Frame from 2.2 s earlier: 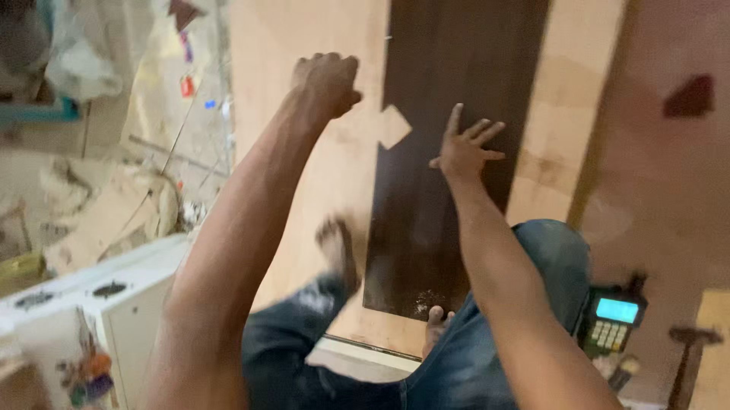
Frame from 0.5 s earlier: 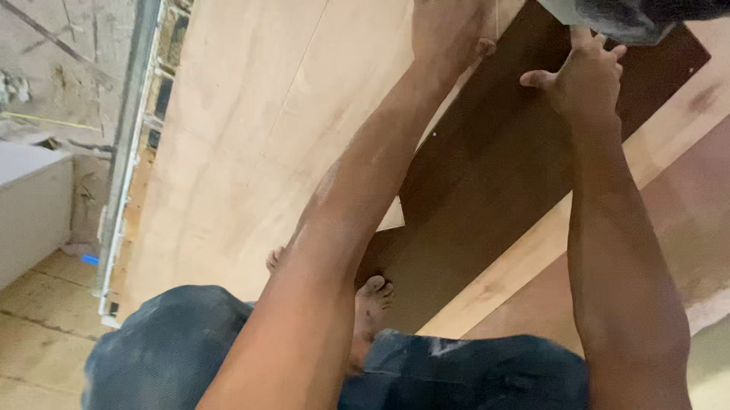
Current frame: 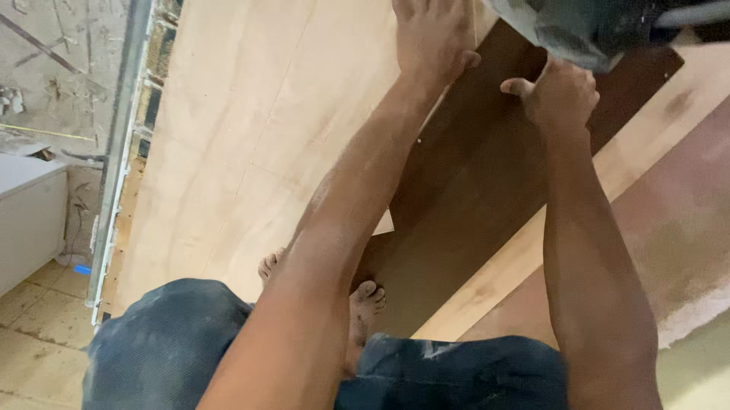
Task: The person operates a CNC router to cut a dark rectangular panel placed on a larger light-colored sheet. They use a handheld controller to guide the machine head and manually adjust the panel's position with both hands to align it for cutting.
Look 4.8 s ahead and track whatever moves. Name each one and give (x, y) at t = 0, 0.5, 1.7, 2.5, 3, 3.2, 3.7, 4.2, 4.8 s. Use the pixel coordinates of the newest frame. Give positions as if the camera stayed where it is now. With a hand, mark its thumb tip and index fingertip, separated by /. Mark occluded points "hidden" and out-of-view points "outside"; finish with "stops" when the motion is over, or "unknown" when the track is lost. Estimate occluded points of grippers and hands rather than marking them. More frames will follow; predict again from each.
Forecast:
right hand: (501, 87)/(555, 60) (503, 81)/(561, 67) (503, 99)/(570, 87) (501, 104)/(552, 82) (500, 106)/(563, 68) (501, 108)/(562, 72) (496, 106)/(558, 60) (496, 107)/(541, 26) (491, 77)/(537, 22)

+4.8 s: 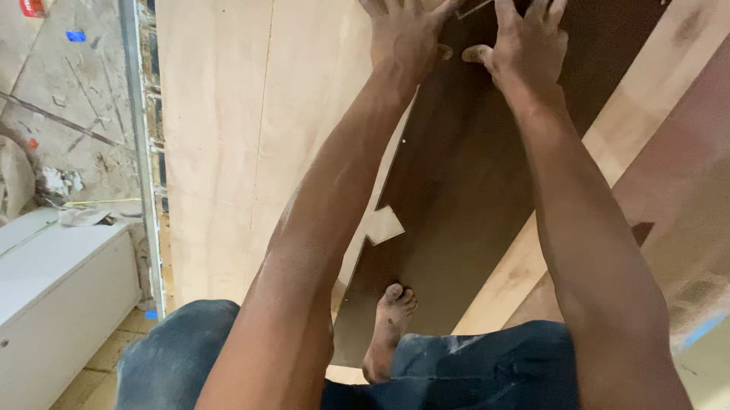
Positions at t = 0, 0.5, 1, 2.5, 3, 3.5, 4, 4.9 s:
small dark laminate offcut with grey underside: hidden hidden hidden (466, 19) outside outside outside outside
left hand: (445, 49)/outside (441, 53)/outside (435, 68)/(457, 4) (410, 128)/(380, 41) (417, 125)/(384, 40) (415, 121)/(383, 38) (411, 114)/(382, 31) outside
right hand: (469, 48)/outside (463, 51)/outside (454, 58)/outside (444, 60)/outside outside outside (550, 136)/(599, 107) (474, 107)/(529, 19)

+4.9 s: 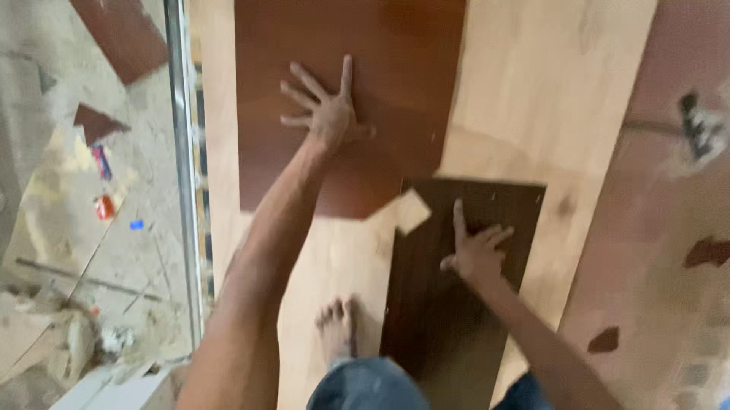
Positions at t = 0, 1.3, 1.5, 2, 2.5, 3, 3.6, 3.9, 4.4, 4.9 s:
left hand: (377, 129)/(347, 62) (386, 30)/outside (392, 31)/outside (392, 28)/outside (394, 29)/outside (390, 33)/outside (395, 48)/outside (395, 45)/outside (415, 42)/outside (404, 44)/outside
right hand: (437, 264)/(458, 204) (429, 61)/outside (442, 49)/outside (448, 43)/outside (452, 40)/(466, 23) (468, 61)/(471, 28) (452, 73)/(462, 26) (458, 73)/(465, 30) (457, 77)/(472, 24) (453, 46)/outside

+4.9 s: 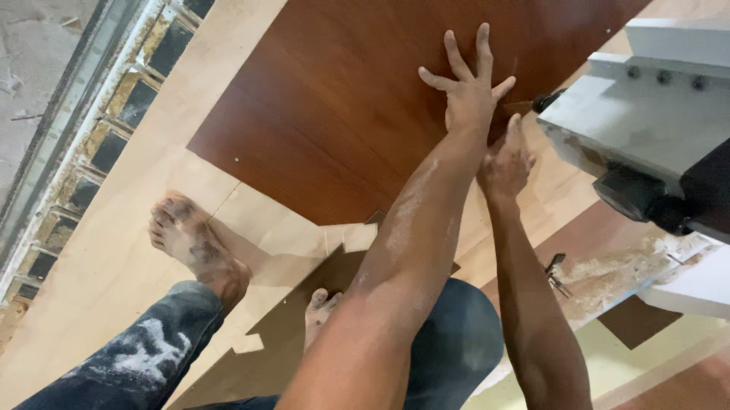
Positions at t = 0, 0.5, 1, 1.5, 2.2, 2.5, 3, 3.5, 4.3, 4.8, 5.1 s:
left hand: (447, 113)/(508, 70) (446, 120)/(508, 71) (448, 125)/(506, 71) (448, 114)/(507, 69) (454, 97)/(501, 55) (443, 92)/(494, 55) (448, 87)/(492, 56) (449, 85)/(473, 44) (387, 224)/(384, 219) (388, 221)/(385, 217) (393, 217)/(393, 211)
right hand: (474, 141)/(518, 118) (477, 141)/(518, 114) (476, 139)/(525, 99) (479, 136)/(526, 92) (471, 136)/(523, 91) (468, 137)/(522, 92) (467, 134)/(523, 87) (470, 134)/(522, 89) (467, 134)/(521, 91) (467, 134)/(521, 88) (471, 124)/(525, 78)

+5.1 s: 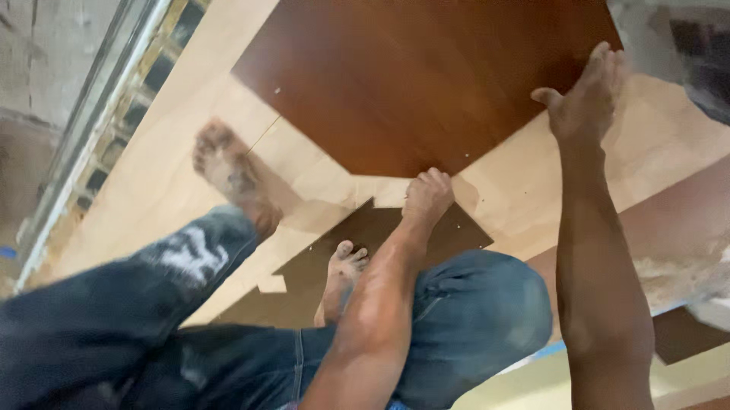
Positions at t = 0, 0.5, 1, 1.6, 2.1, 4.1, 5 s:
small reddish-brown laminate scrap: (436, 180) (431, 185) (231, 186) outside outside hidden hidden
left hand: (430, 187)/(430, 180) (451, 195)/(447, 191) (221, 191)/(222, 185) outside outside outside outside
right hand: (533, 91)/(609, 40) (540, 65)/(595, 33) (421, 264)/(423, 255) outside/(401, 393) outside outside outside

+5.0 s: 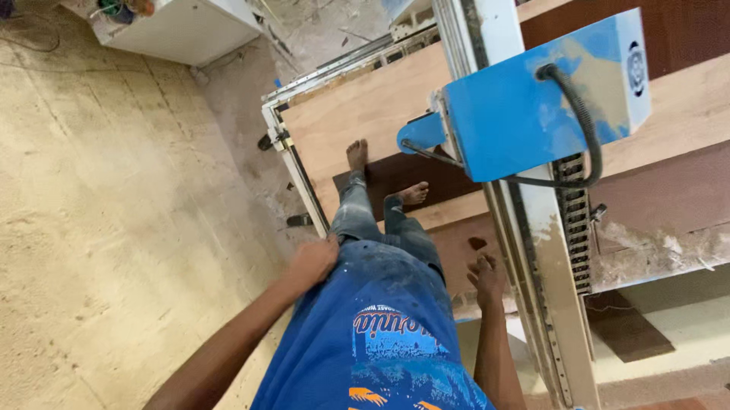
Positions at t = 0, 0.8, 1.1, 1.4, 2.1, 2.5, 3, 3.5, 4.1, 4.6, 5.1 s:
left hand: (333, 250)/(328, 243) (355, 232)/(341, 232) (356, 222)/(343, 217) (353, 197)/(348, 195) (363, 186)/(360, 186) (362, 178)/(358, 180) (359, 179)/(355, 179) (347, 182)/(343, 182) (340, 193)/(336, 193) (324, 212)/(319, 209) (333, 196)/(325, 205)
right hand: (483, 253)/(482, 249) (539, 159)/(567, 155) (542, 166)/(569, 161) (543, 166)/(570, 159) (540, 169)/(570, 160) (540, 162)/(567, 155) (540, 165)/(568, 158) (540, 167)/(570, 159) (531, 158)/(560, 150) (529, 164)/(556, 158) (553, 176)/(580, 172)

